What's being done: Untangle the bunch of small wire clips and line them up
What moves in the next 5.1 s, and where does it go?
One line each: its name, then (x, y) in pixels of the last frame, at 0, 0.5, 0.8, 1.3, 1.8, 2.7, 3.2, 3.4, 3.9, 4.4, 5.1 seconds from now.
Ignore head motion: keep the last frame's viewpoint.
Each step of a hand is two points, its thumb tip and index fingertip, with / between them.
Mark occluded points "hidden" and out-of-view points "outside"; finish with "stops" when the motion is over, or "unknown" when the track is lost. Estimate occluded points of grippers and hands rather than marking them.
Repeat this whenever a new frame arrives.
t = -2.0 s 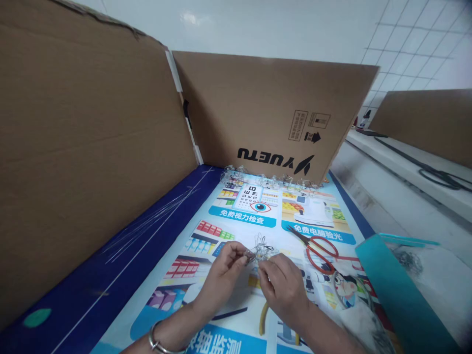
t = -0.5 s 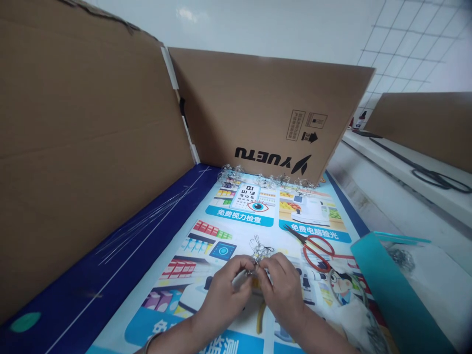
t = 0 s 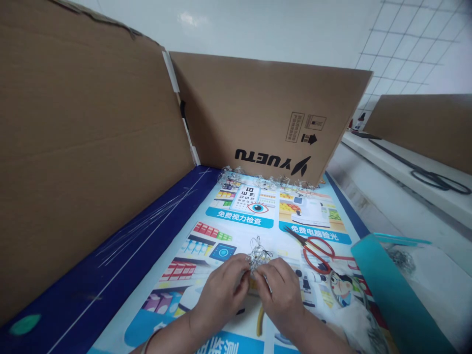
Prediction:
left hand: (242, 276)/(253, 268) (240, 255)/(244, 260) (245, 261)/(248, 265) (252, 265)/(254, 274) (250, 265)/(251, 274) (246, 265)/(245, 273) (240, 264)/(244, 266) (237, 261)/(241, 262) (244, 264)/(247, 268) (246, 267)/(252, 271) (248, 274)/(250, 280)
right hand: (262, 273)/(257, 275) (264, 268)/(261, 270) (264, 266)/(259, 268) (259, 278)/(252, 274) (257, 284)/(248, 277) (259, 281)/(248, 272) (255, 275)/(250, 274) (260, 266)/(254, 257) (260, 270)/(251, 267) (259, 271)/(251, 268) (261, 273)/(255, 267)

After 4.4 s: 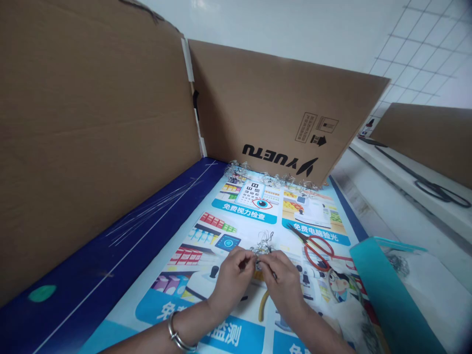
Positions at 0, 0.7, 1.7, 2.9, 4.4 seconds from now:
tangled bunch of small silver wire clips: (263, 247) (263, 254) (265, 252) (263, 256) (264, 260)
left hand: (252, 258)/(257, 262) (254, 265)/(256, 270) (258, 264)/(259, 272) (254, 267)/(264, 262) (254, 272)/(259, 276)
right hand: (265, 263)/(257, 259) (267, 265)/(261, 259) (268, 266)/(263, 260) (269, 271)/(266, 266) (271, 273)/(274, 273)

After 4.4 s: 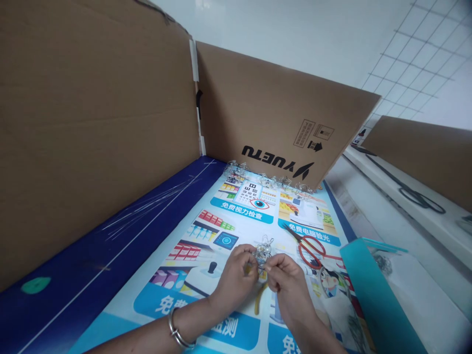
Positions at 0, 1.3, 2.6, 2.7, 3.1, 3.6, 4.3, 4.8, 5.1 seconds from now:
right hand: (269, 267)/(272, 267) (263, 269)/(261, 263) (268, 268)/(264, 271) stops

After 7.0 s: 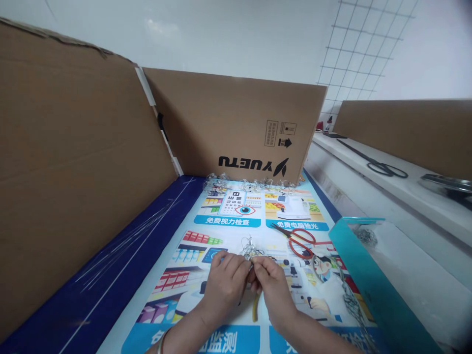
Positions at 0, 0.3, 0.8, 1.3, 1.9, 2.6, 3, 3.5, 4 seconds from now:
tangled bunch of small silver wire clips: (250, 253) (250, 252) (252, 256) (245, 259) (244, 268) (245, 271) stops
left hand: (247, 269)/(252, 268) (247, 269)/(251, 268) (244, 269)/(248, 268) (239, 272)/(245, 274) (237, 270)/(238, 275) (240, 273)/(242, 276) (237, 268)/(239, 272) (241, 273)/(249, 268) (240, 281)/(252, 268)
right hand: (255, 260)/(251, 265) (255, 262)/(251, 264) (254, 265)/(255, 255) (253, 267)/(253, 264) (251, 271)/(248, 269) (254, 274)/(251, 274) stops

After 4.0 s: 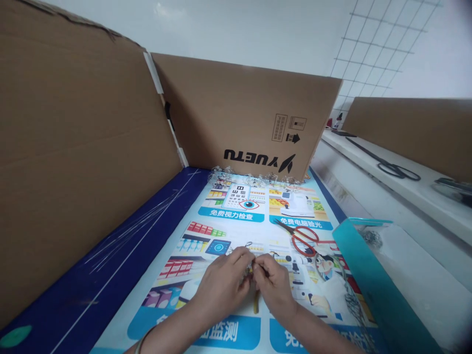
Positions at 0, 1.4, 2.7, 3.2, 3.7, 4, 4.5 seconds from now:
left hand: (243, 274)/(255, 262) (243, 263)/(250, 257) (245, 257)/(247, 265) (247, 267)/(251, 270) (247, 264)/(249, 270) (246, 261)/(248, 266) (244, 264)/(248, 268)
right hand: (258, 266)/(253, 270) (258, 256)/(257, 259) (258, 258)/(260, 257) (259, 256)/(261, 256) (263, 258)/(258, 258) (262, 259)/(264, 264) (254, 270)/(248, 276)

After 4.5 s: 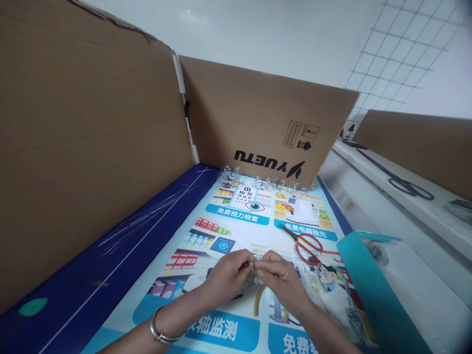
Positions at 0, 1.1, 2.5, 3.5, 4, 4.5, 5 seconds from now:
tangled bunch of small silver wire clips: (252, 277) (249, 292) (254, 310) (261, 286) (257, 272) (252, 280) (247, 262)
left hand: (249, 265)/(252, 270) (256, 281)/(248, 262) (259, 290)/(250, 269) (266, 294)/(254, 269) (265, 296)/(260, 261) (260, 280)/(261, 276) (246, 263)/(249, 257)
right hand: (260, 272)/(253, 277) (260, 275)/(250, 280) (259, 290)/(255, 285) (269, 267)/(267, 275) (268, 268)/(267, 274) (264, 270)/(262, 279) (270, 275)/(275, 287)

